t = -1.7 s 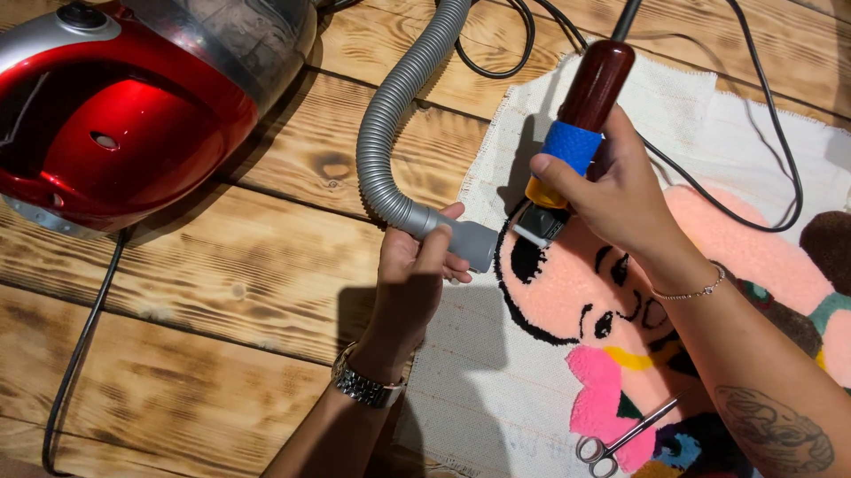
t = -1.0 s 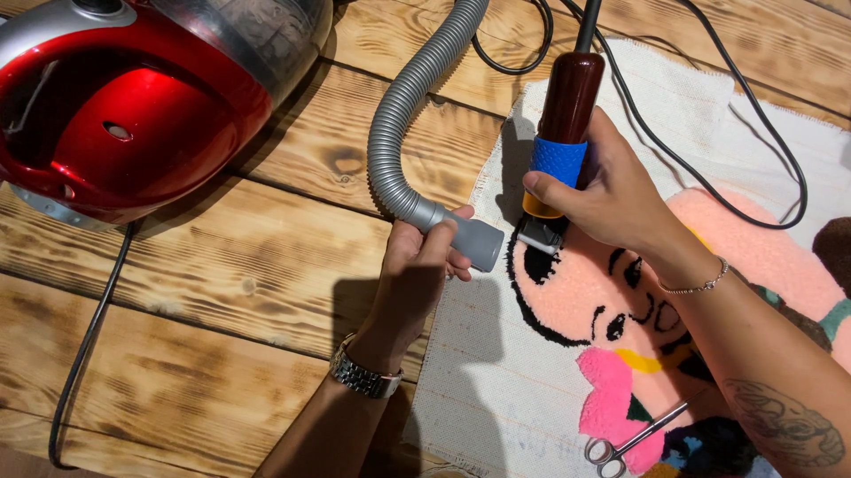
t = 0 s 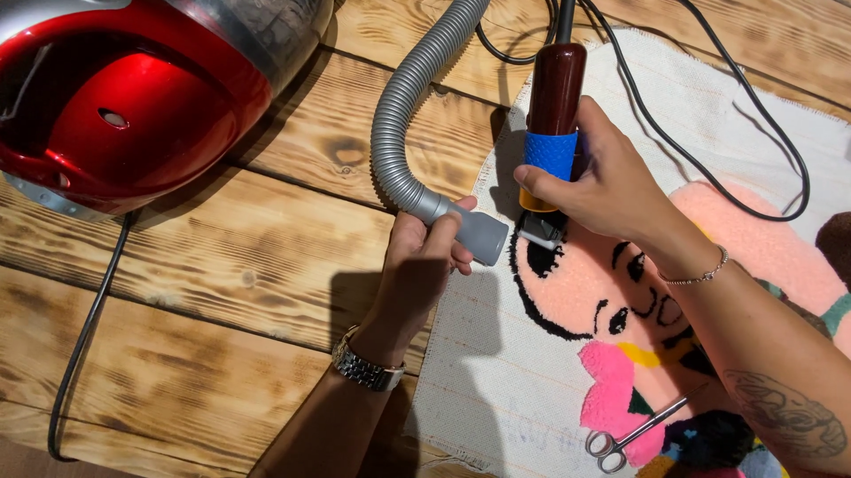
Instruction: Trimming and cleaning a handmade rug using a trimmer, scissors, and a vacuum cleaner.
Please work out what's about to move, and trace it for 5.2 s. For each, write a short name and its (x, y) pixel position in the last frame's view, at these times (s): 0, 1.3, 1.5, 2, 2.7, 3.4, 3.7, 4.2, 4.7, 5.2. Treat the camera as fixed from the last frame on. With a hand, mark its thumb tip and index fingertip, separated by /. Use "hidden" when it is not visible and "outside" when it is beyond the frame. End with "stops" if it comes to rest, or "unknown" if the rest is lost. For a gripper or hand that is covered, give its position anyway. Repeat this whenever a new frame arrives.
maroon electric trimmer with blue grip: (551, 147) (536, 152) (534, 154) (532, 153) (530, 156) (528, 161) (525, 167) (523, 166) (520, 172) (526, 174)
right hand: (521, 175)/(543, 125) (509, 184)/(533, 133) (506, 187)/(530, 138) (507, 186)/(530, 137) (504, 193)/(523, 140) (507, 198)/(509, 139) (505, 202)/(504, 138) (507, 201)/(503, 138) (507, 211)/(495, 134) (518, 210)/(503, 144)

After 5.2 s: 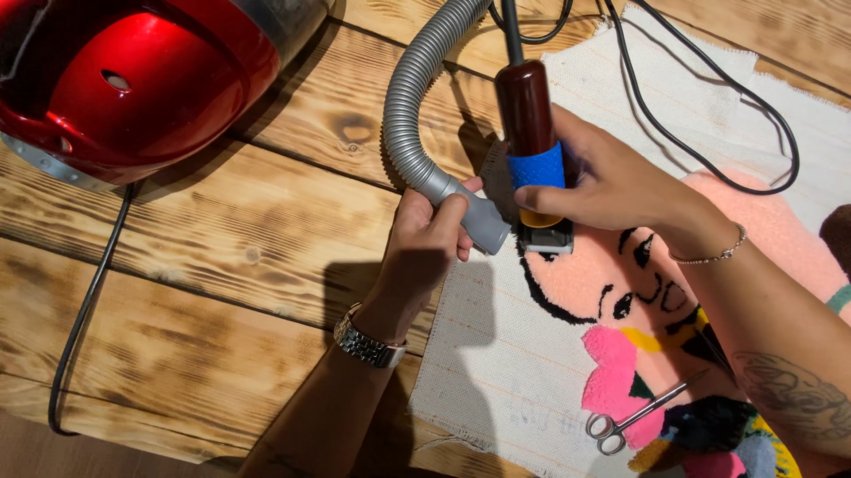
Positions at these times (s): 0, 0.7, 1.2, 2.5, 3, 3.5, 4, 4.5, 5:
maroon electric trimmer with blue grip: (536, 159) (624, 124) (622, 128) (662, 118) (661, 116) (659, 113) (666, 109) (659, 99) (653, 94)
grey ribbed vacuum hose with nozzle: (402, 126) (405, 129) (390, 121) (423, 49) (442, 41) (416, 61) (358, 16) (425, 64) (427, 63)
left hand: (463, 196)/(466, 187) (482, 219)/(476, 192) (472, 209)/(467, 188) (488, 128)/(479, 119) (496, 124)/(487, 116) (477, 144)/(473, 137) (439, 97)/(439, 87) (486, 150)/(480, 136) (486, 152)/(480, 137)
right hand: (527, 196)/(513, 129) (627, 135)/(603, 111) (628, 133)/(603, 115) (676, 116)/(644, 106) (675, 115)/(641, 108) (653, 112)/(652, 103) (653, 100)/(661, 95) (627, 101)/(655, 78) (615, 98)/(651, 70)

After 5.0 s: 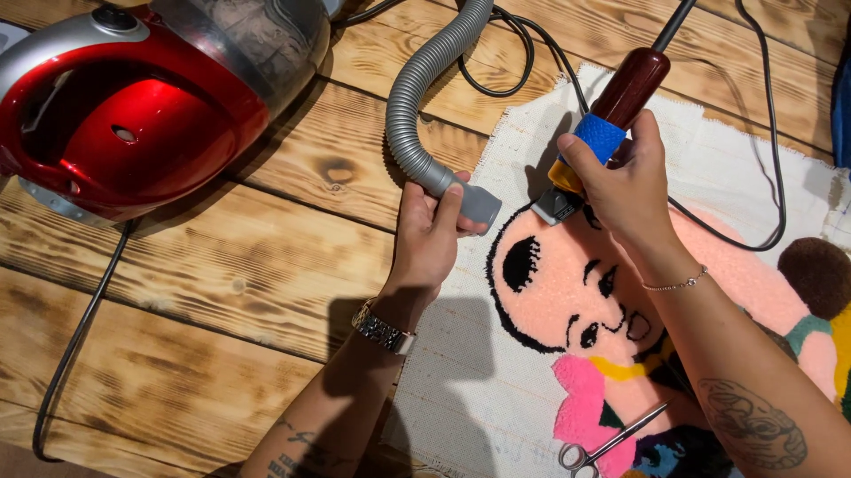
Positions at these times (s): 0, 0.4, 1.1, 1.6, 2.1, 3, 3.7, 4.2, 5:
maroon electric trimmer with blue grip: (600, 135) (592, 135) (581, 135) (571, 139) (563, 145) (559, 147) (549, 155) (547, 154) (543, 159)
right hand: (566, 139)/(598, 115) (557, 140)/(587, 118) (544, 144)/(575, 116) (537, 150)/(567, 119) (530, 154)/(558, 125) (531, 157)/(553, 125) (523, 167)/(543, 132) (521, 169)/(539, 130) (517, 178)/(533, 133)

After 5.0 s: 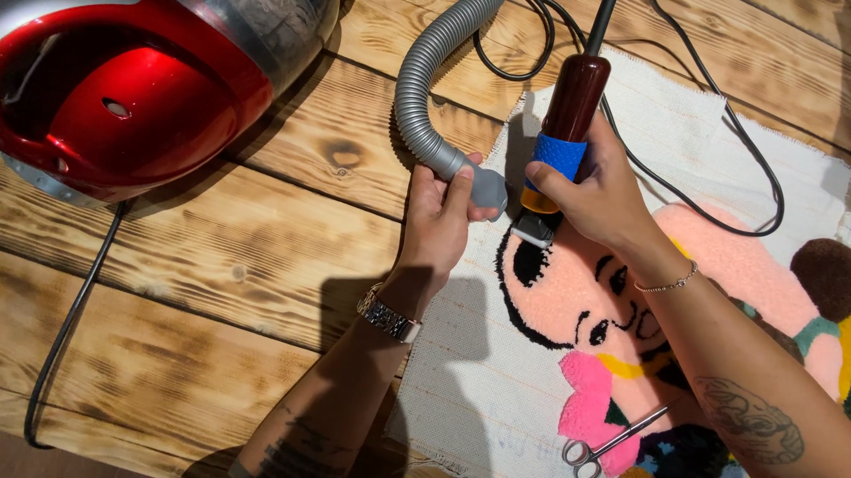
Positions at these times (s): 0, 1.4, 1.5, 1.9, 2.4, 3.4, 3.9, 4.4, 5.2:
maroon electric trimmer with blue grip: (560, 151) (572, 159) (570, 161) (574, 159) (561, 168) (636, 144) (639, 157) (641, 164) (629, 169)
grey ribbed vacuum hose with nozzle: (412, 100) (340, 78) (339, 78) (340, 77) (332, 77) (421, 134) (417, 132) (403, 130) (405, 147)
left hand: (466, 169)/(462, 154) (395, 140)/(401, 133) (395, 140)/(401, 132) (395, 141)/(402, 133) (387, 136)/(394, 128) (477, 213)/(480, 202) (476, 218)/(478, 204) (466, 214)/(465, 200) (472, 236)/(473, 224)
right hand: (532, 170)/(551, 123) (551, 181)/(571, 144) (550, 184)/(569, 146) (555, 181)/(573, 142) (543, 192)/(557, 151) (635, 134)/(643, 133) (619, 154)/(641, 136) (624, 155)/(643, 143) (619, 164)/(630, 155)

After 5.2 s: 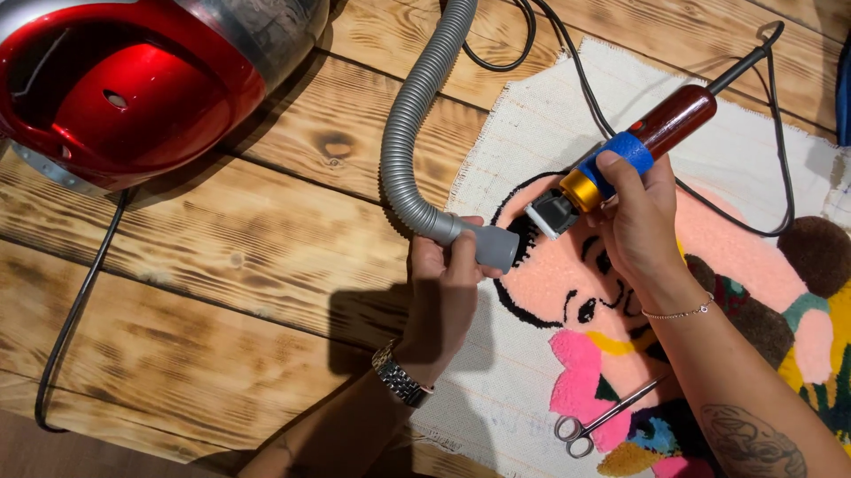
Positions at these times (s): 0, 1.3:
maroon electric trimmer with blue grip: (620, 161) (514, 166)
grey ribbed vacuum hose with nozzle: (398, 146) (368, 152)
left hand: (466, 232)/(467, 220) (437, 231)/(440, 218)
right hand: (609, 156)/(621, 147) (492, 200)/(494, 141)

